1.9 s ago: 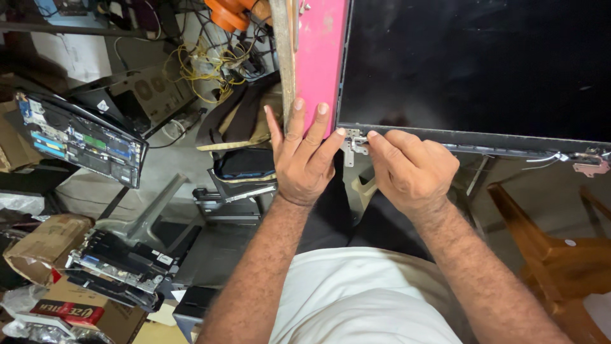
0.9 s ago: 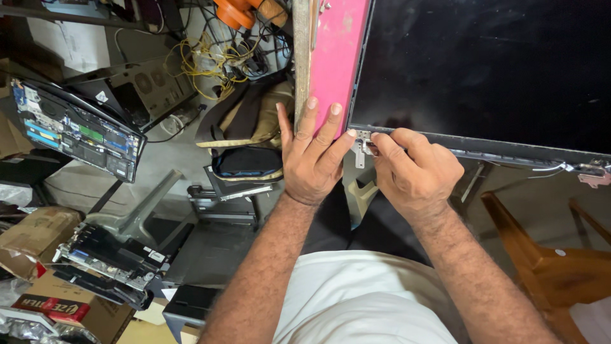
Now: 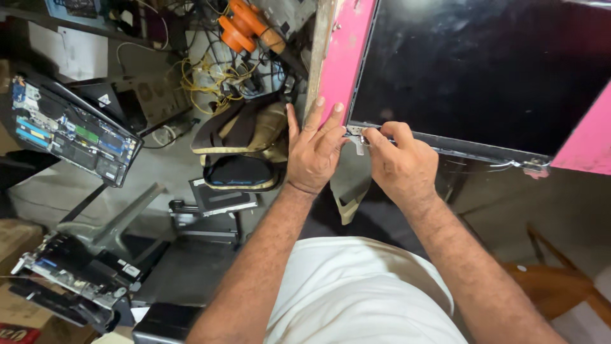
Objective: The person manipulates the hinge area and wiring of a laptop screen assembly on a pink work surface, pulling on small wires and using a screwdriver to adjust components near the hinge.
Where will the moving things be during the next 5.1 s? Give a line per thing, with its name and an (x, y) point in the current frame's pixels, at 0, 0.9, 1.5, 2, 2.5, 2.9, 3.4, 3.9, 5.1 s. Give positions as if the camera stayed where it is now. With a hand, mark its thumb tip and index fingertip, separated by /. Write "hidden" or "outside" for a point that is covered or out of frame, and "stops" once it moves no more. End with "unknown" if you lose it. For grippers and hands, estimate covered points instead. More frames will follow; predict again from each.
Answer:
right hand: (374, 142)/(367, 130) (370, 143)/(368, 133) (369, 141)/(366, 134) (362, 139)/(363, 129) (363, 140)/(364, 137) (364, 145)/(372, 127) (428, 169)/(424, 135) (433, 165)/(421, 148) (409, 144)/(409, 140)

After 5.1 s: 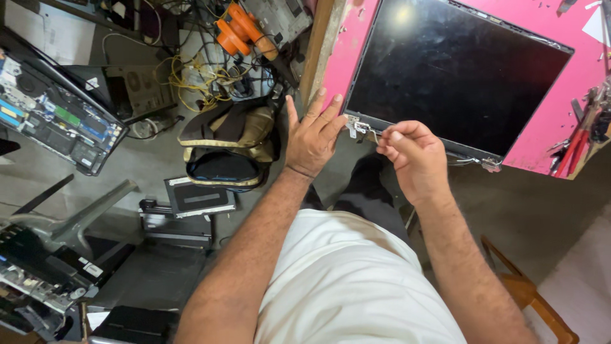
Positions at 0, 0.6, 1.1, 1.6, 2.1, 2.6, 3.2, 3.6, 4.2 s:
black laptop screen assembly: (456, 78) (456, 78) (454, 67) (457, 62) (450, 76) stops
silver metal hinge: (355, 125) (352, 121) (343, 115) (342, 109) (342, 117) (361, 123) stops
left hand: (341, 126)/(344, 117) (335, 122)/(343, 115) (330, 120)/(335, 114) (331, 113)/(333, 106) (330, 121)/(333, 113) (350, 134)/(347, 107) (346, 116)/(312, 53) (346, 119)/(312, 50) (347, 121)/(313, 51)
right hand: (394, 136)/(394, 132) (426, 166)/(418, 176) (488, 159)/(503, 149) (489, 164)/(508, 146) (482, 159)/(511, 142) (384, 151)/(396, 131) (364, 129)/(363, 120) stops

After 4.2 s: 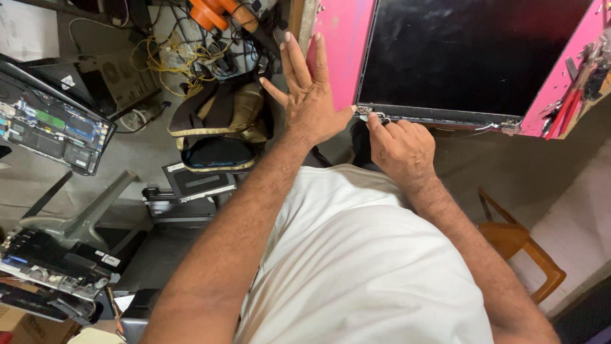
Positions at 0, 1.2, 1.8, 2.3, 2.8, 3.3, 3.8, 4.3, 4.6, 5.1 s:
right hand: (373, 124)/(370, 115) (376, 128)/(370, 117) (371, 131)/(371, 127) (378, 128)/(381, 133) (385, 131)/(374, 126) (374, 126)/(371, 121) (373, 126)/(371, 121) (376, 130)/(366, 122) (374, 126)/(368, 121) (374, 118)/(373, 116)

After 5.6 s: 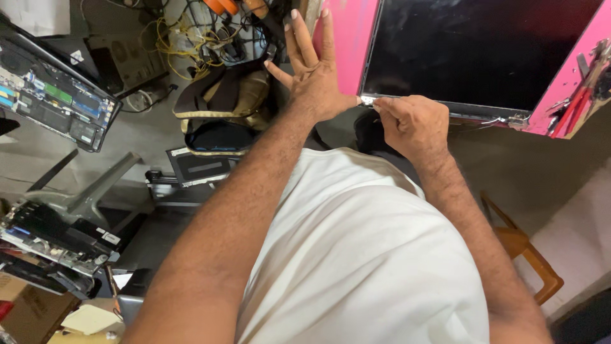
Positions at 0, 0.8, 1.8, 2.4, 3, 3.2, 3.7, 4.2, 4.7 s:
right hand: (380, 105)/(379, 105) (376, 114)/(372, 107) (375, 112)/(372, 107) (375, 114)/(378, 103) (378, 108)/(377, 100) (377, 107)/(377, 98) (377, 108)/(383, 112) (369, 115)/(378, 106) (365, 115)/(374, 102)

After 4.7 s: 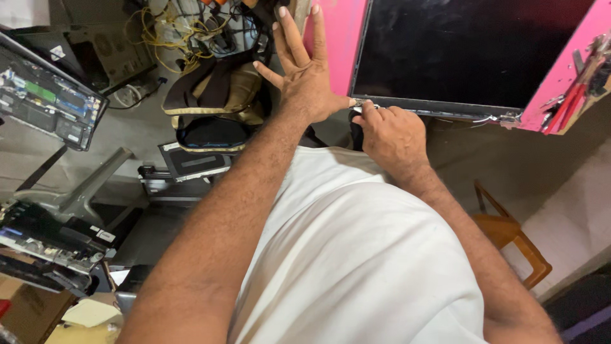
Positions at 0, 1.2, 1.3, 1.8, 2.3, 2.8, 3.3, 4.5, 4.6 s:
right hand: (357, 118)/(366, 104) (363, 116)/(371, 118) (362, 116)/(371, 118) (360, 115)/(369, 117) (353, 118)/(363, 112) (365, 116)/(370, 103) (366, 111)/(370, 115) stops

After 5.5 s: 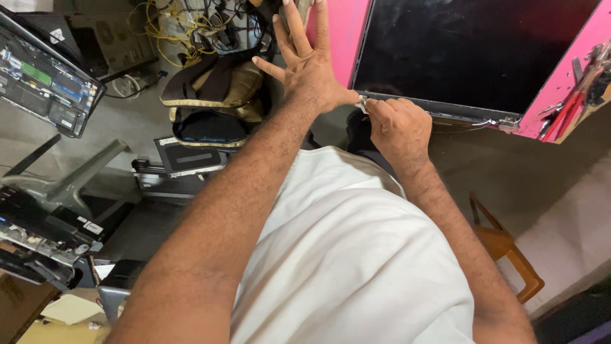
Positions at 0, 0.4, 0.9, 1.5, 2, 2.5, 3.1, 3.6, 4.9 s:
left hand: (355, 101)/(315, 1) (356, 104)/(314, 0) (356, 104)/(314, 0) (354, 100)/outside (353, 100)/outside (348, 100)/outside (349, 103)/outside (348, 101)/outside (340, 98)/outside
right hand: (368, 105)/(372, 108) (367, 106)/(369, 106) (366, 105)/(369, 105) (427, 134)/(424, 121) (436, 131)/(436, 132) (413, 119)/(410, 113) (370, 103)/(362, 101) (364, 101)/(356, 98) (361, 94)/(356, 88)

